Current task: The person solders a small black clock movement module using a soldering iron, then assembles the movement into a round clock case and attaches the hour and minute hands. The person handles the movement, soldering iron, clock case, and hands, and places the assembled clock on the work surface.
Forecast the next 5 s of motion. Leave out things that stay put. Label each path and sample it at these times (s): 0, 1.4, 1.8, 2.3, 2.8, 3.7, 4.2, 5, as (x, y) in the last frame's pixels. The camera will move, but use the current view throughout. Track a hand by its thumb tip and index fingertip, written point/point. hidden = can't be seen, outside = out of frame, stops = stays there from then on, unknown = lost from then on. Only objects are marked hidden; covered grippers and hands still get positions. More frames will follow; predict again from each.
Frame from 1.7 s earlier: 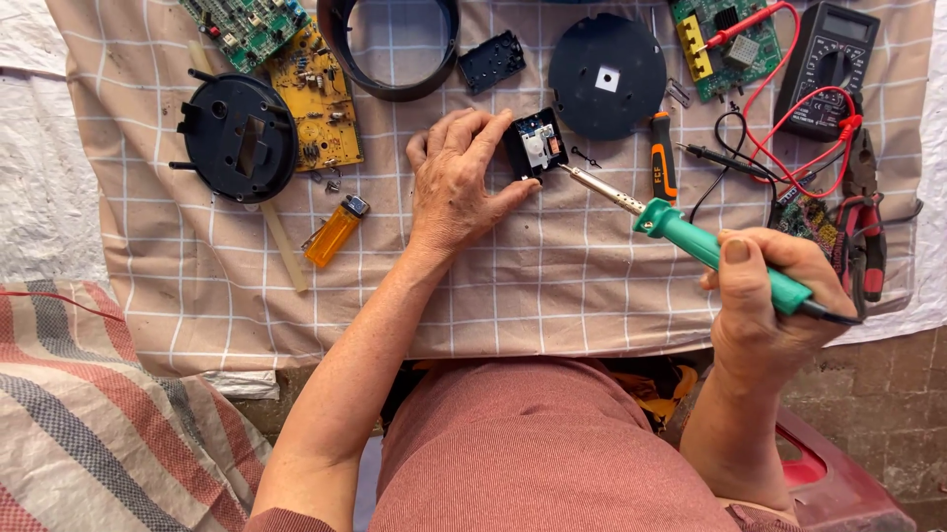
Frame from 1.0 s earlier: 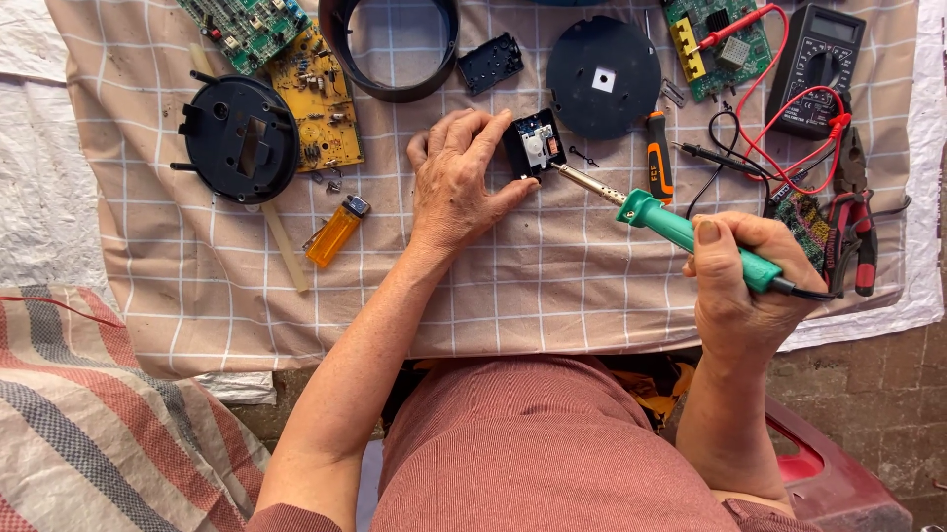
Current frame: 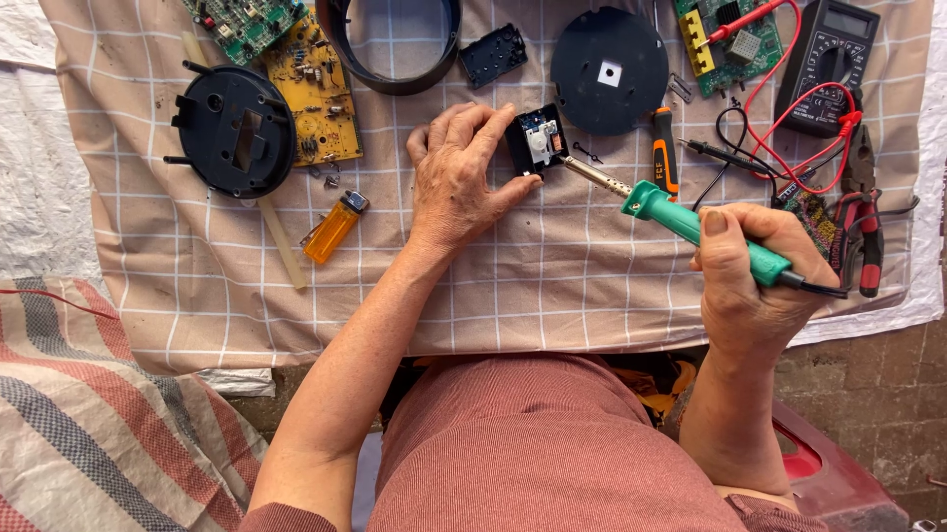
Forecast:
green soldering iron: (691, 226) (656, 234) (652, 231) (737, 234) (760, 299) (742, 200) (720, 54) (777, 76)
left hand: (536, 182)/(510, 108) (536, 182)/(509, 110) (534, 183)/(509, 109) (536, 183)/(509, 109) (538, 182)/(513, 108) (534, 183)/(512, 107) (533, 183)/(512, 106) (534, 180)/(539, 102)
right hand: (720, 209)/(715, 220) (691, 226)/(689, 238) (649, 224)/(656, 210) (724, 229)/(748, 220) (806, 294)/(760, 274) (740, 192)/(725, 170) (732, 35)/(691, 43) (790, 59)/(736, 64)

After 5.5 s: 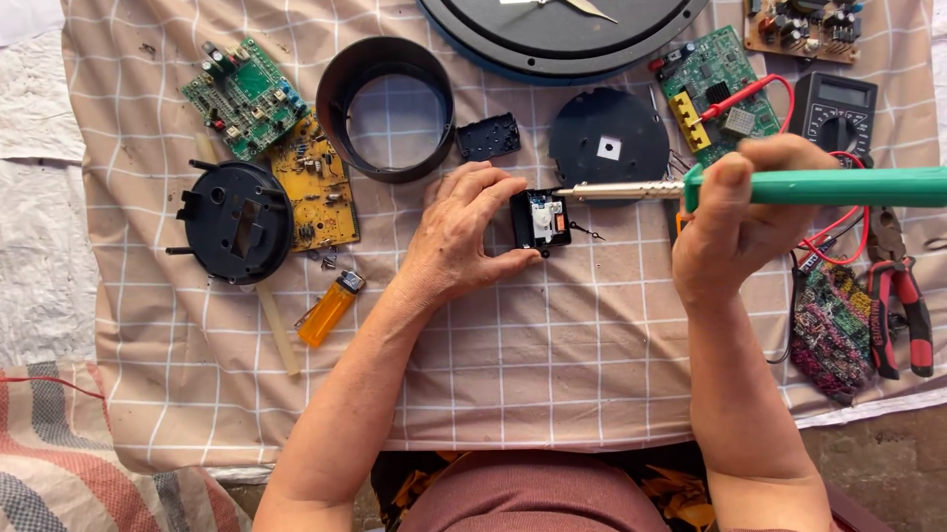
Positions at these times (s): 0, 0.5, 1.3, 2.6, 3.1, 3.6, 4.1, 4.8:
green soldering iron: (762, 188) (730, 198) (713, 196) (847, 132) (848, 135) (715, 207) (694, 211) (688, 211)
right hand: (740, 165)/(748, 157) (699, 165)/(712, 192) (675, 164)/(682, 189) (829, 89)/(818, 114) (854, 101)/(832, 125) (697, 187)/(685, 191) (661, 192)/(656, 194) (652, 188)/(652, 196)

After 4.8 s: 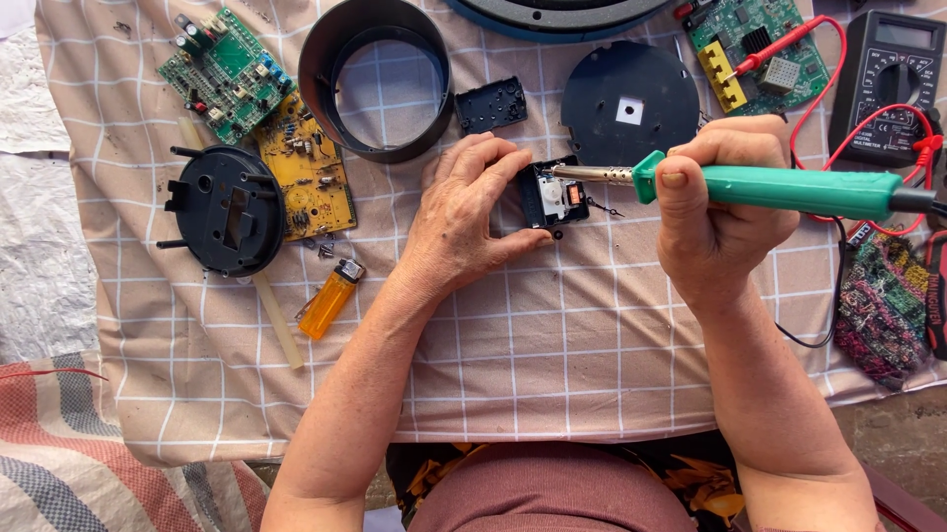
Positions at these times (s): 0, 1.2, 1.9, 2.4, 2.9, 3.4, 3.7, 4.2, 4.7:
green soldering iron: (722, 185) (883, 138) outside outside outside outside (820, 144) (767, 150) (758, 147)
right hand: (678, 159)/(678, 167) (915, 108)/(856, 123) outside outside outside/(924, 84) outside/(933, 95) (858, 100)/(805, 129) (763, 113)/(735, 144) (741, 107)/(727, 136)

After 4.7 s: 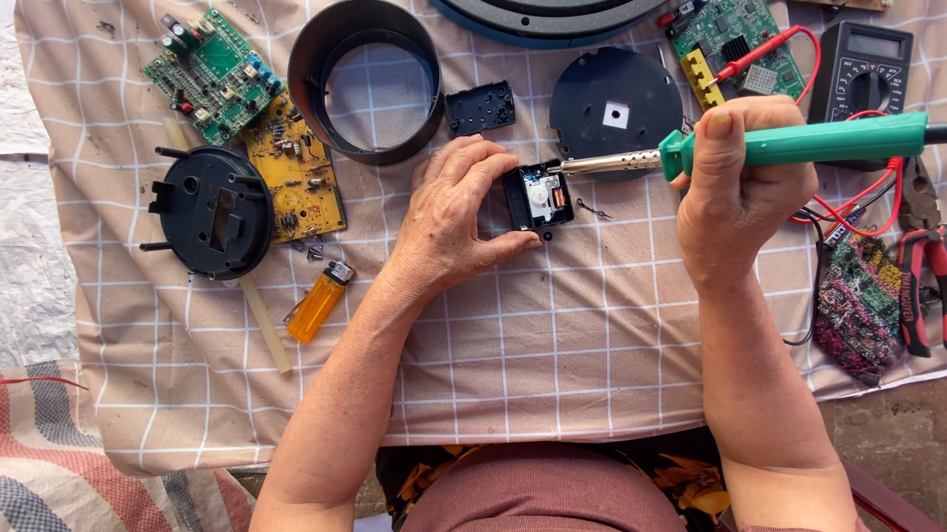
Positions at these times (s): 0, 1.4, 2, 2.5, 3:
green soldering iron: (740, 149) (738, 148) (740, 144) (742, 142) (895, 75)
right hand: (723, 110)/(710, 139) (715, 106)/(712, 140) (710, 106)/(710, 138) (705, 113)/(701, 135) outside/(890, 57)

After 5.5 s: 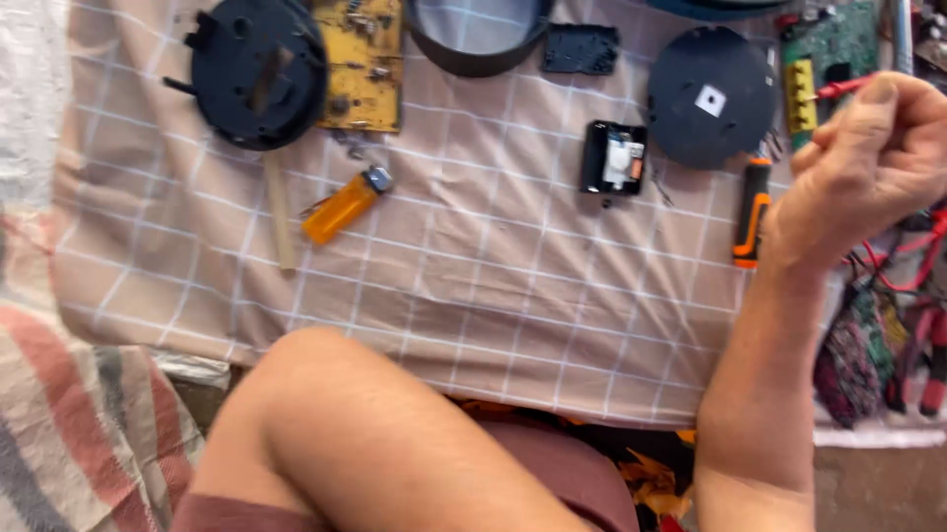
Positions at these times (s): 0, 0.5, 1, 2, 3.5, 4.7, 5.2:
black square clock movement: (614, 160) (614, 160) (614, 160) (614, 160) (615, 150) (662, 122) (644, 132)
small black plastic cover: (580, 49) (580, 49) (582, 45) (587, 38) (593, 63) (597, 45) (597, 45)
right hand: (880, 79)/(860, 92) (846, 83)/(832, 94) (802, 81)/(796, 87) (650, 147)/(658, 144) (604, 191)/(616, 136) (720, 117)/(659, 112) (710, 116)/(638, 131)

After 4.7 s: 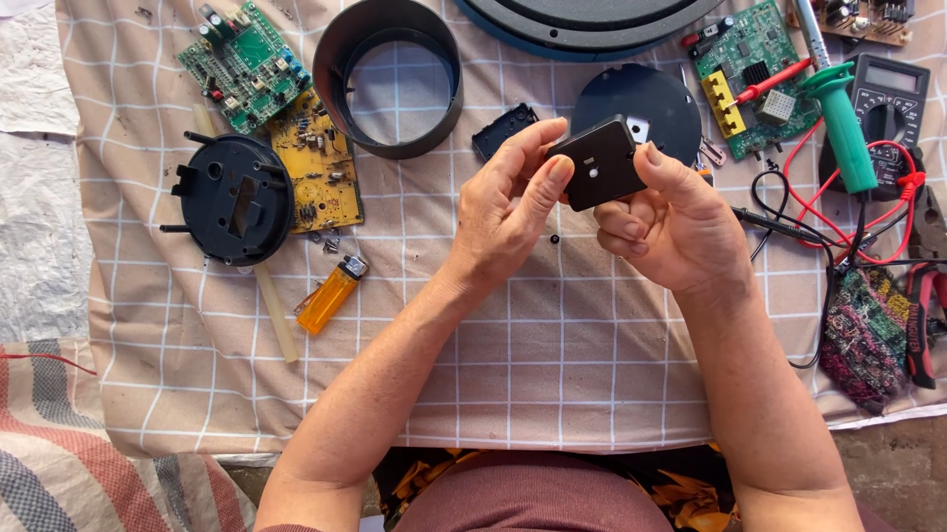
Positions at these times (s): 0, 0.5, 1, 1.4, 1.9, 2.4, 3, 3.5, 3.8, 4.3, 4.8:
black square clock movement: (598, 164) (589, 172) (575, 167) (549, 145) stops
round black-backed clock dial: (636, 127) (636, 127) (636, 127) (636, 127) (636, 127) (643, 123) (645, 119) (664, 96) (700, 89) (676, 103) (682, 105)
left hand: (568, 166)/(566, 125) (569, 170)/(580, 181) (560, 153)/(568, 168) (532, 133)/(546, 153) (532, 130)/(546, 150) (534, 130)/(547, 150) (529, 136)/(549, 147) (530, 137)/(549, 144) (533, 138)/(553, 144) (533, 138)/(551, 145) (522, 132)/(550, 148)
right hand: (649, 149)/(595, 154) (644, 146)/(586, 170) (654, 135)/(622, 139) (668, 143)/(676, 136) (586, 186)/(612, 135) (597, 173)/(605, 150) (594, 179)/(628, 119) (675, 126)/(678, 105) (777, 97)/(777, 87) (747, 109)/(778, 81) (751, 116)/(774, 81)

